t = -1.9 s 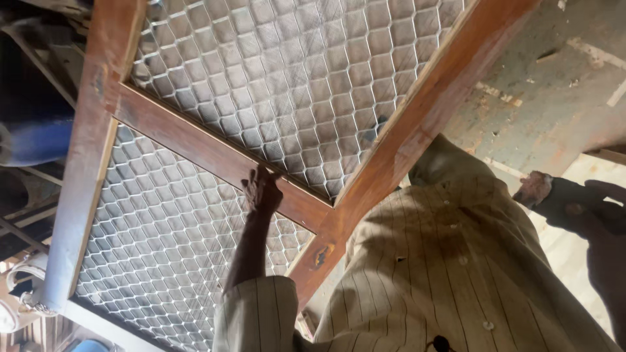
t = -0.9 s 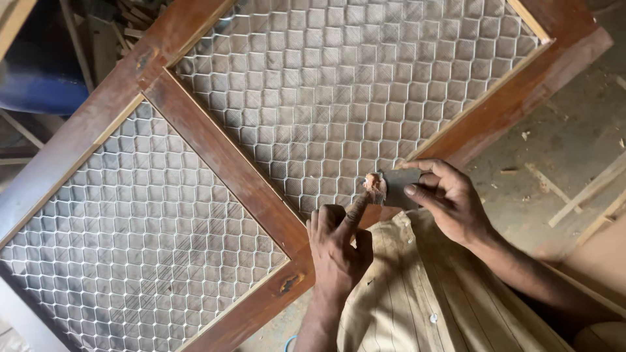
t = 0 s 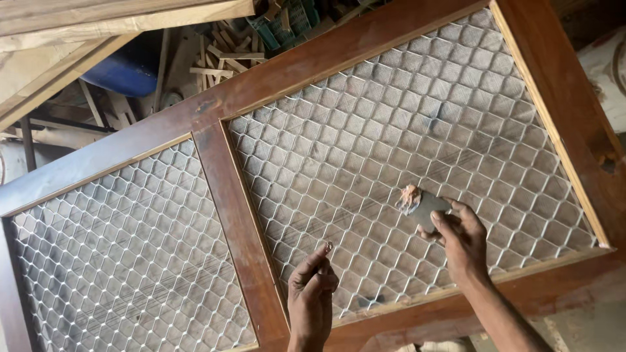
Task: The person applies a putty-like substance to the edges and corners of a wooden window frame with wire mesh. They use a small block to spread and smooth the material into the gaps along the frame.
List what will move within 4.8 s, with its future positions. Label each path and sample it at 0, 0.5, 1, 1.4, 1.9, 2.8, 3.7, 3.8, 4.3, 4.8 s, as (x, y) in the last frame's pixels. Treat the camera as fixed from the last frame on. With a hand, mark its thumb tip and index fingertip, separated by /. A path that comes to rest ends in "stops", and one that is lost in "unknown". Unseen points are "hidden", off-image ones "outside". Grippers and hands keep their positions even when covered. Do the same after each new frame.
small grey metal scraper with putty: (424, 207) (399, 131) (400, 133) (400, 132) (399, 133) (395, 138) (403, 134) (403, 132) (401, 134) (396, 133)
left hand: (329, 276)/(329, 245) (338, 123)/(314, 102) (342, 95)/(311, 83) (347, 97)/(317, 79) (341, 93)/(314, 79) (334, 98)/(319, 82) (235, 133)/(224, 120) (236, 133)/(224, 119) (233, 141)/(224, 125) (215, 133)/(219, 135)
right hand: (436, 213)/(438, 200) (408, 130)/(415, 127) (408, 133)/(416, 127) (408, 134)/(415, 127) (408, 134)/(415, 127) (405, 137)/(415, 128) (410, 134)/(420, 128) (410, 134)/(420, 128) (408, 134)/(418, 127) (404, 134)/(413, 126)

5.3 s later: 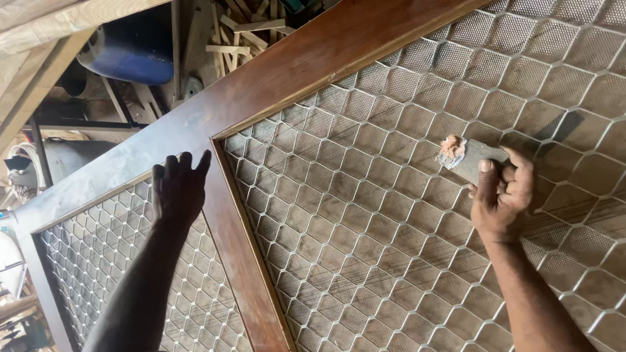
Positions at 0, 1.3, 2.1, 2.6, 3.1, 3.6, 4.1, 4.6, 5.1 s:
small grey metal scraper with putty: (472, 160) (473, 161) (478, 161) (482, 159) (482, 151) (486, 153) outside outside outside
left hand: (195, 173)/(205, 152) (212, 170)/(217, 139) (219, 166)/(208, 135) (219, 166)/(207, 140) (220, 159)/(206, 132) (305, 335)/(285, 301) outside outside outside
right hand: (486, 162)/(502, 149) (489, 162)/(509, 150) (492, 162)/(511, 151) (495, 165)/(515, 153) (499, 160)/(518, 147) (502, 156)/(521, 148) outside outside outside

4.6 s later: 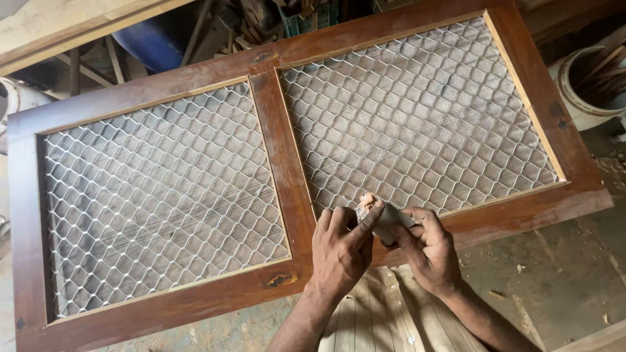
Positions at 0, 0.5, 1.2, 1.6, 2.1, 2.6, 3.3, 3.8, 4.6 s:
small grey metal scraper with putty: (384, 220) (424, 235) (382, 266) (311, 283) (309, 278) (317, 270) (399, 257) (410, 271) (408, 265)
left hand: (369, 229)/(384, 203) (387, 264)/(408, 239) (340, 302)/(363, 280) (268, 314)/(285, 294) (267, 309)/(285, 293) (277, 289)/(291, 272) (263, 290)/(264, 265) (292, 280)/(288, 255) (288, 276)/(285, 259)
right hand: (400, 229)/(402, 213) (439, 246)/(437, 226) (399, 281)/(401, 259) (323, 298)/(330, 276) (321, 289)/(329, 270) (329, 281)/(335, 261) (406, 266)/(415, 259) (417, 281)/(426, 270) (416, 275)/(425, 264)

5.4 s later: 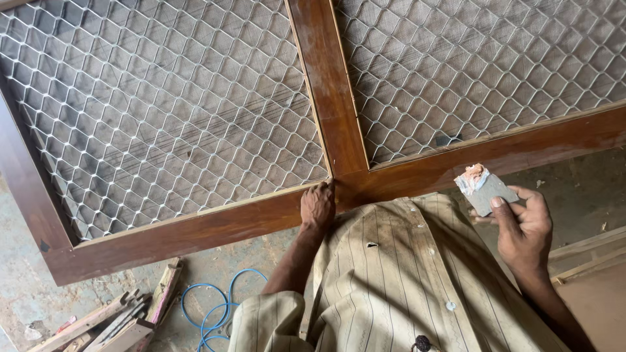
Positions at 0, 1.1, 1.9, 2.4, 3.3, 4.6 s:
small grey metal scraper with putty: (485, 191) (479, 193) (473, 197) (478, 202) (442, 198) (468, 203)
left hand: (331, 196)/(333, 185) (330, 204)/(332, 179) (334, 204)/(336, 177) (339, 213)/(333, 180) (365, 200)/(371, 178) (324, 207)/(333, 179)
right hand: (497, 202)/(506, 188) (492, 205)/(500, 192) (485, 208)/(492, 196) (491, 214)/(498, 202) (457, 208)/(460, 193) (480, 213)/(488, 201)

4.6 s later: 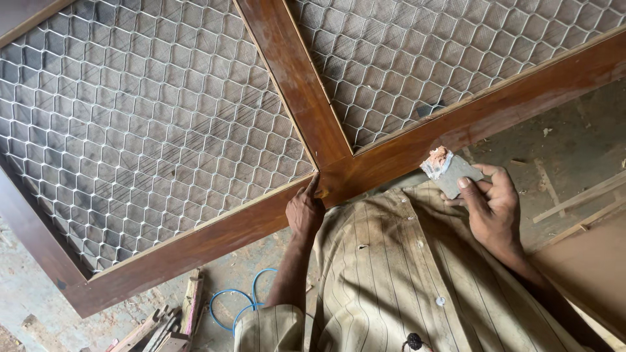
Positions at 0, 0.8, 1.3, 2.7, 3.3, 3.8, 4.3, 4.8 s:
small grey metal scraper with putty: (451, 173) (450, 178) (446, 173) (426, 171) (428, 176) (481, 167) (504, 180) (502, 187)
left hand: (314, 201)/(317, 172) (315, 191)/(318, 172) (315, 181)/(315, 168) (364, 196)/(379, 163) (395, 197)/(414, 168) (351, 166)/(359, 153) (343, 159)/(350, 146) (340, 161)/(351, 151)
right hand: (465, 182)/(472, 168) (462, 186)/(469, 172) (459, 181)/(467, 167) (441, 180)/(446, 166) (442, 185)/(448, 170) (495, 175)/(499, 165) (517, 190)/(522, 181) (516, 199)/(522, 189)

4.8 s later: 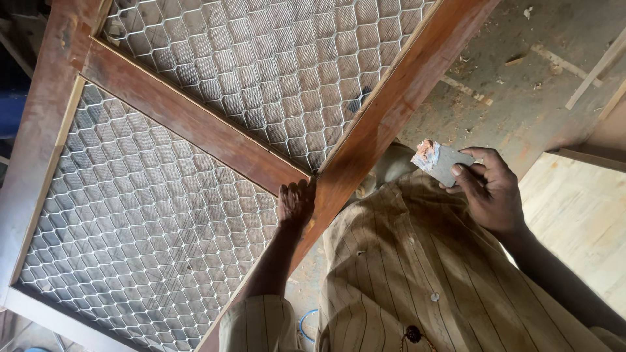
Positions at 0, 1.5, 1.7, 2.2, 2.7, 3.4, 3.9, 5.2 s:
small grey metal scraper with putty: (442, 163) (435, 177) (435, 177) (433, 179) (438, 178) (415, 182) (417, 182) (438, 174)
left hand: (308, 191)/(314, 176) (314, 201)/(314, 178) (311, 192)/(313, 180) (313, 192)/(315, 178) (308, 185)/(315, 171) (304, 187)/(308, 173) (304, 194)/(310, 178) (260, 177)/(266, 145)
right hand: (458, 171)/(462, 155) (450, 183)/(453, 166) (452, 187)/(455, 169) (451, 188)/(455, 169) (455, 189)/(457, 170) (433, 190)/(436, 170) (433, 189)/(434, 170) (454, 185)/(460, 167)

